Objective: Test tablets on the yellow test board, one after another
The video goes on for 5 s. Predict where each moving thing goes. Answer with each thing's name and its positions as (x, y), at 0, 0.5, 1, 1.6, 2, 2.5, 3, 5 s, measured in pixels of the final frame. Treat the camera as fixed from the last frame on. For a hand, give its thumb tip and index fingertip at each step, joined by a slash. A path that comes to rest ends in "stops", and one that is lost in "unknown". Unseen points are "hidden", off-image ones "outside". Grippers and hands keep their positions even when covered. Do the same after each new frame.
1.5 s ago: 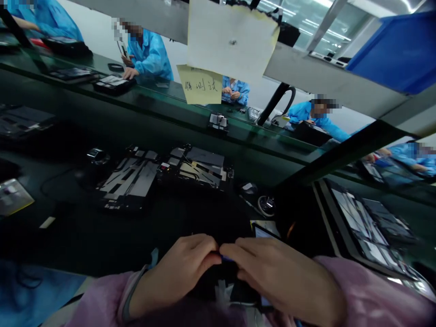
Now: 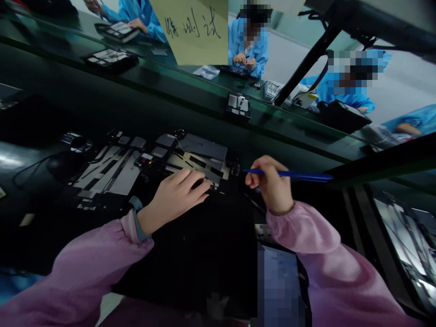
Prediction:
blue pen: (286, 175) (252, 181) (268, 178) (254, 171) (261, 179) (242, 182) (253, 177) hidden
open-backed tablet with ribbon cables: (194, 162) (199, 145) (202, 153) (193, 157) (192, 138) (193, 139) (193, 155) (194, 147)
left hand: (203, 189)/(208, 183) (205, 174)/(205, 166) (206, 183)/(208, 174) (207, 197)/(207, 180) (204, 181)/(206, 160) (204, 180)/(207, 163) (207, 203)/(218, 183) (213, 200)/(223, 180)
right hand: (260, 158)/(256, 171) (225, 180)/(225, 187) (235, 173)/(237, 184) (238, 178)/(242, 175) (236, 171)/(235, 177) (215, 185)/(220, 191) (235, 180)/(233, 178) unknown

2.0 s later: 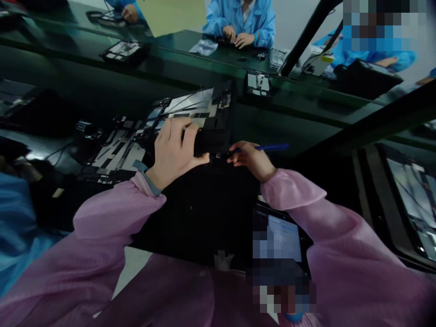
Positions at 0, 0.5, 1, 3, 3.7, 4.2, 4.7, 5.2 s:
blue pen: (262, 148) (242, 152) (255, 150) hidden (249, 162) (242, 164) (276, 158) (209, 184)
open-backed tablet with ribbon cables: (191, 114) (189, 113) (193, 131) (195, 124) (192, 119) (191, 117) (199, 125) (195, 123)
left hand: (203, 150)/(202, 128) (203, 148)/(203, 130) (210, 174)/(218, 154) (216, 172)/(224, 152) (217, 167)/(215, 143) (216, 168)/(216, 143) (222, 172)/(223, 151) (120, 187)/(119, 173)
right hand: (234, 139)/(235, 146) (215, 156)/(221, 162) (236, 153)/(234, 150) unknown

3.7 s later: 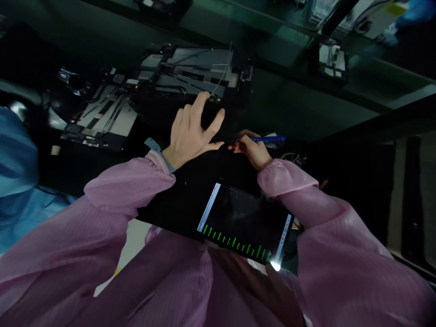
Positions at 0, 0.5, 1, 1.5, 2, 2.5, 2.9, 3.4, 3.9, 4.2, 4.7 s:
blue pen: (260, 140) (251, 141) (295, 137) hidden outside outside outside outside outside outside hidden
open-backed tablet with ribbon cables: (194, 74) (193, 72) (203, 87) (201, 84) stops
open-backed tablet with ribbon cables: (102, 111) (102, 111) (102, 111) (100, 103) (66, 86) (42, 79) (45, 82) (97, 103) stops
left hand: (220, 142)/(221, 110) (219, 143)/(221, 109) (225, 148)/(230, 122) (109, 152)/(107, 137) (46, 109)/(51, 86) (4, 77)/(36, 66) outside/(36, 68) (91, 149)/(92, 132) (100, 155)/(91, 137) (77, 159)/(75, 138) (50, 239)/outside
right hand: (232, 134)/(236, 139) (226, 142)/(225, 143) (260, 125)/(257, 127) (154, 124)/(150, 127) (96, 136)/(106, 140) unknown

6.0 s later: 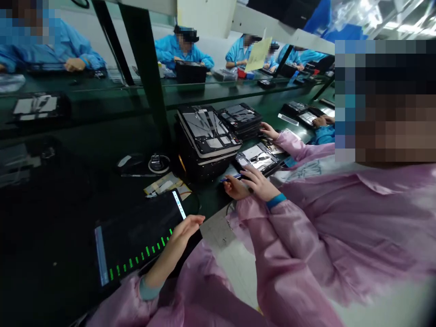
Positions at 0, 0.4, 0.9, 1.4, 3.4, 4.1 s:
blue pen: (233, 179) (243, 172) (256, 162) (271, 151) stops
tablet with green-bar test screen and silver back: (141, 236) (141, 236) (150, 226) (135, 226) (98, 222) (79, 246)
left hand: (198, 223)/(203, 221) (108, 264)/(119, 255) (74, 274)/(79, 260) (84, 260)/(71, 246) outside (152, 221)/(155, 212)

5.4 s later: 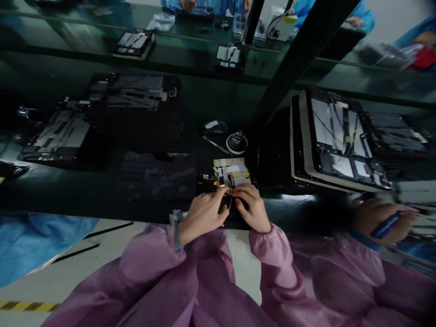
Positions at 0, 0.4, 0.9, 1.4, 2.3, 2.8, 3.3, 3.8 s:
tablet with green-bar test screen and silver back: (159, 176) (159, 176) (159, 176) (166, 173) (177, 168) (165, 166) (142, 91) (137, 89)
left hand: (222, 199)/(227, 187) (212, 174)/(211, 172) (211, 175)/(211, 174) (123, 179)/(120, 168) (130, 172)/(136, 162) (109, 164)/(122, 163) (93, 96)/(91, 89) (83, 95)/(86, 86)
right hand: (236, 195)/(230, 195) (220, 176)/(222, 175) (220, 177)/(223, 172) (191, 174)/(196, 163) (222, 177)/(208, 168) (198, 164)/(202, 150) (216, 58)/(222, 61) (177, 90)/(183, 86)

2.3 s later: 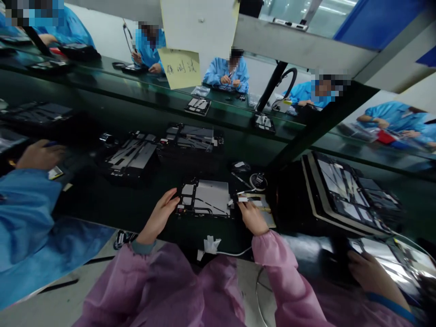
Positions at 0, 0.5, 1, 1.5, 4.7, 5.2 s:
tablet with green-bar test screen and silver back: (206, 198) (207, 195) (197, 138) (199, 138) (187, 141) (187, 141)
black tablet with dark screen: hidden hidden hidden hidden (187, 213) (194, 209)
left hand: (177, 196)/(179, 188) (175, 188)/(175, 188) (169, 138)/(165, 132) (169, 138)/(167, 132) (166, 189)/(167, 186) (173, 224)/(174, 205)
right hand: (247, 211)/(234, 201) (240, 197)/(240, 186) (252, 128)/(254, 129) (227, 143)/(228, 140) (236, 201)/(230, 200) (234, 205)/(228, 200)

